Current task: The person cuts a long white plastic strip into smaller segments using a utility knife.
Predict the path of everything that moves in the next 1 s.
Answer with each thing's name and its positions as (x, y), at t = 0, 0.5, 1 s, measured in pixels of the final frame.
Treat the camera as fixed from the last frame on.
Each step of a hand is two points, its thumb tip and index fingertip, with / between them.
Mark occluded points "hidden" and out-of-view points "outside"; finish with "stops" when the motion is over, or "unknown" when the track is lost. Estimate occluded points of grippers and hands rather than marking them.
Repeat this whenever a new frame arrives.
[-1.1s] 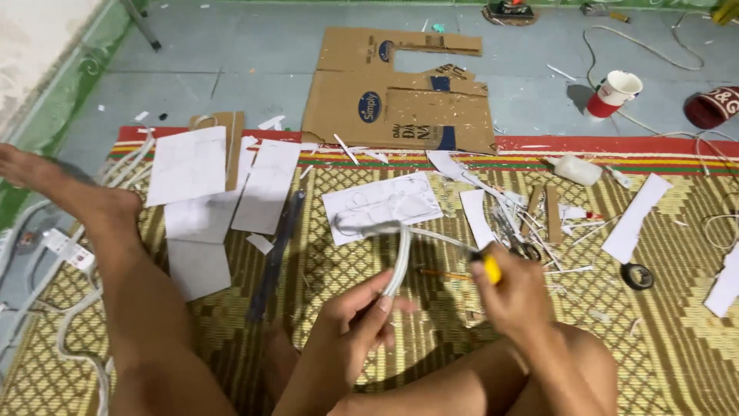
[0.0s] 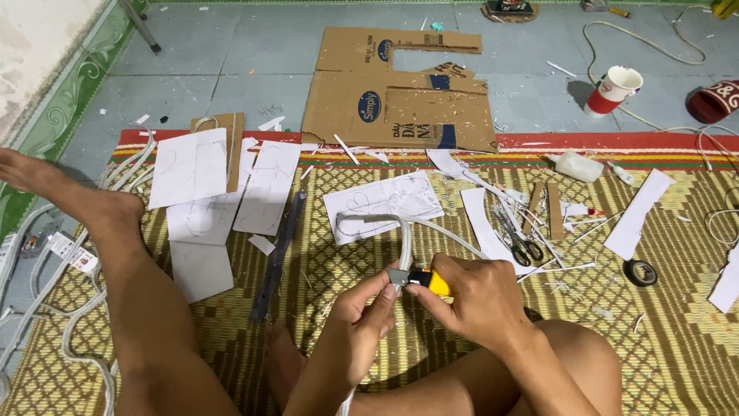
yellow utility knife: (430, 280) (443, 282) (477, 269)
left hand: (391, 292)/(407, 269) (400, 304)/(412, 281) (383, 301)/(395, 271)
right hand: (414, 283)/(448, 289) (423, 287)/(463, 286) (459, 268)/(457, 274)

